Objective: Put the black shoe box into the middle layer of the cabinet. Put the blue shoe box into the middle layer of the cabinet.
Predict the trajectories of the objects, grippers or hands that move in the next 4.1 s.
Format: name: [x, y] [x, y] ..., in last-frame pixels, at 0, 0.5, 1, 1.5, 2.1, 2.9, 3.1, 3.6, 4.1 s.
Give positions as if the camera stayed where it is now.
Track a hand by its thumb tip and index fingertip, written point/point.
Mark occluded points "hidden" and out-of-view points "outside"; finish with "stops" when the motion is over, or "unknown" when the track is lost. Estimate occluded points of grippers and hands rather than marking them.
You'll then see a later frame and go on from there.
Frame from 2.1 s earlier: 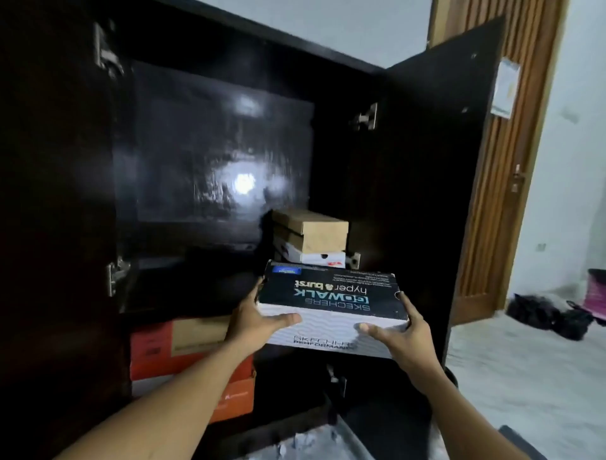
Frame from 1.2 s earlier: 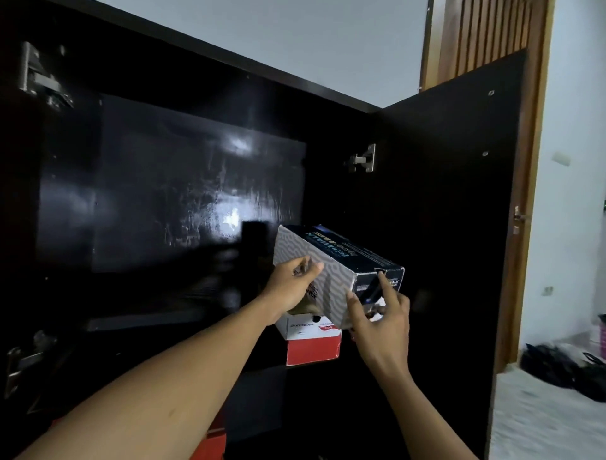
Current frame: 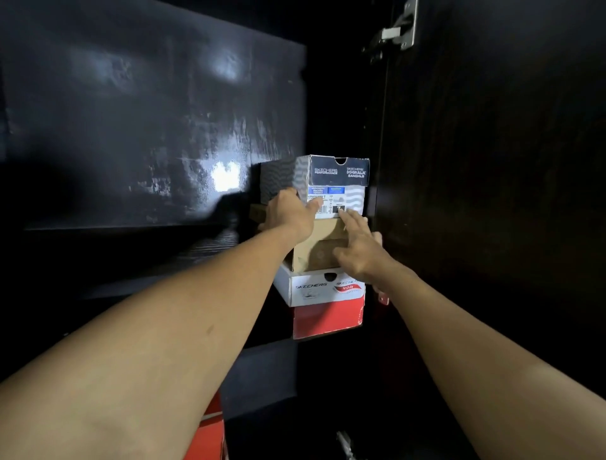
left hand: [322, 197]/[306, 208] [315, 244]/[297, 216] outside/[319, 427] unknown
right hand: [339, 251]/[340, 209] [360, 281]/[368, 233] outside/[468, 434] unknown

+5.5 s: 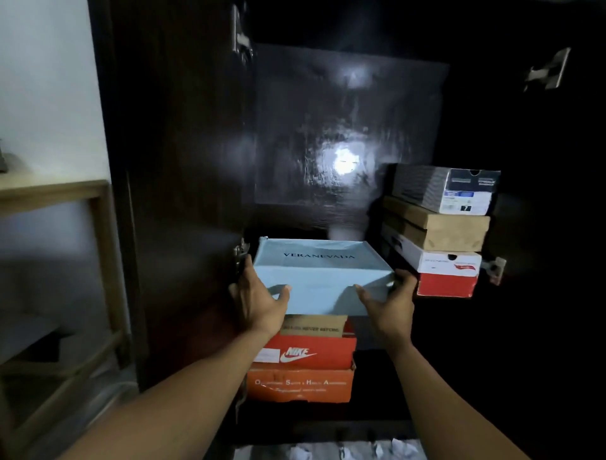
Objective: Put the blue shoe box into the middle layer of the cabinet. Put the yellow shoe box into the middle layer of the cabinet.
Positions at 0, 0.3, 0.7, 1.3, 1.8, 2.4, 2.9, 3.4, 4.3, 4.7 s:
light blue Veranevada shoe box: [322, 275] [309, 256] [297, 245] stops
left hand: [288, 286]/[248, 256] [297, 280]/[276, 248] [293, 270]/[271, 247] [295, 288]/[274, 256] [462, 406]/[419, 322] outside outside outside outside outside
right hand: [357, 290]/[389, 274] [339, 280]/[363, 252] [324, 269]/[345, 240] [316, 290]/[340, 249] outside/[584, 390] outside unknown

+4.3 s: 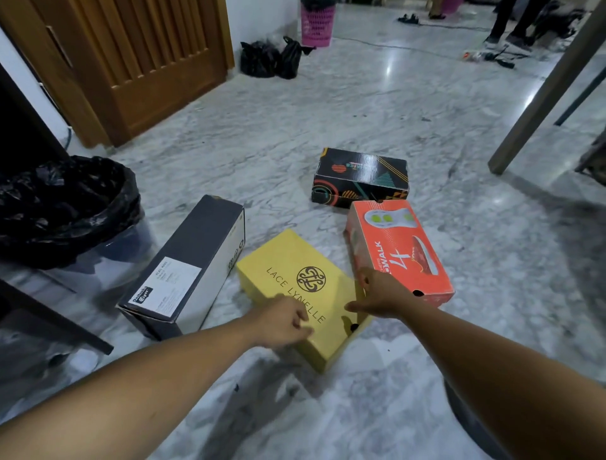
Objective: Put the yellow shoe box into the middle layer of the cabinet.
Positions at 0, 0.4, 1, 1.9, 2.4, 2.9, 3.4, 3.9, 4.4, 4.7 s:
left hand: [310, 329]/[305, 323] [259, 298]/[249, 271] [254, 320]/[253, 287] unknown
right hand: [343, 310]/[362, 273] [307, 362]/[328, 290] [342, 334]/[368, 274] unknown

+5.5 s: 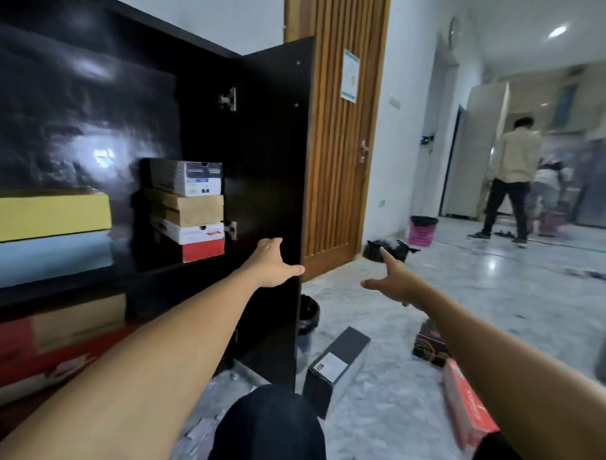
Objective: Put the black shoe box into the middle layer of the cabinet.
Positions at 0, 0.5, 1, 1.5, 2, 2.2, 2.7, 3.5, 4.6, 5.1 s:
black Foamies shoe box: [431, 343] [431, 343] [431, 343] [456, 340] [454, 343] [446, 343] [430, 363] [427, 310] [349, 212] [224, 192]
left hand: [304, 265]/[277, 236] [403, 311]/[382, 286] [444, 346]/[432, 329] [442, 350]/[429, 338] [437, 350]/[423, 335] [430, 356]/[412, 344] [405, 386]/[390, 368] [404, 320]/[379, 301] [271, 206]/[233, 186] [142, 178]/[109, 173]
right hand: [362, 279]/[382, 245] [454, 321]/[474, 297] [488, 360]/[507, 345] [472, 355]/[485, 354] [470, 352]/[497, 357] [465, 352]/[495, 361] [455, 388]/[462, 381] [456, 340]/[472, 314] [403, 198]/[419, 172] [275, 244]/[298, 177]

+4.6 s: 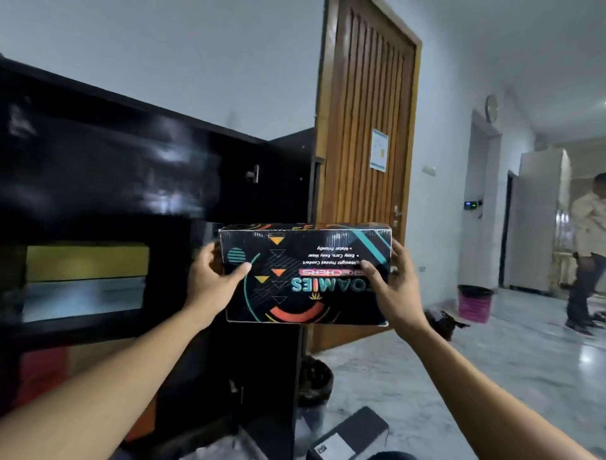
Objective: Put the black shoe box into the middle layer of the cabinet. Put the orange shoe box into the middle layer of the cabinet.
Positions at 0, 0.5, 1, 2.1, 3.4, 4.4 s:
black Foamies shoe box: [306, 273] [199, 245] [133, 240] [101, 227] [116, 239] [116, 239]
left hand: [249, 264]/[222, 245] [150, 236]/[131, 232] [102, 255]/[61, 227] [85, 259]/[54, 237] [287, 337]/[267, 309] outside
right hand: [361, 263]/[382, 240] [246, 298]/[272, 240] [183, 256]/[197, 234] [132, 261]/[146, 237] [317, 355]/[332, 319] outside

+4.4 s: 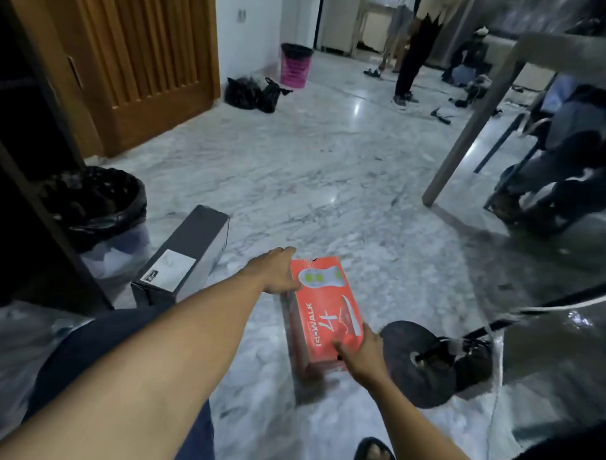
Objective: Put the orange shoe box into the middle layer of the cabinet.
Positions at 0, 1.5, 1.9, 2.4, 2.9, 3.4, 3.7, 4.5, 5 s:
orange GoWalk 4 shoe box: [324, 313] [281, 366] [210, 380] hidden hidden hidden hidden hidden hidden
left hand: [301, 286]/[292, 248] [249, 410]/[223, 357] [174, 402]/[132, 338] unknown
right hand: [326, 340]/[353, 323] [315, 408]/[337, 351] [274, 405]/[281, 353] outside unknown

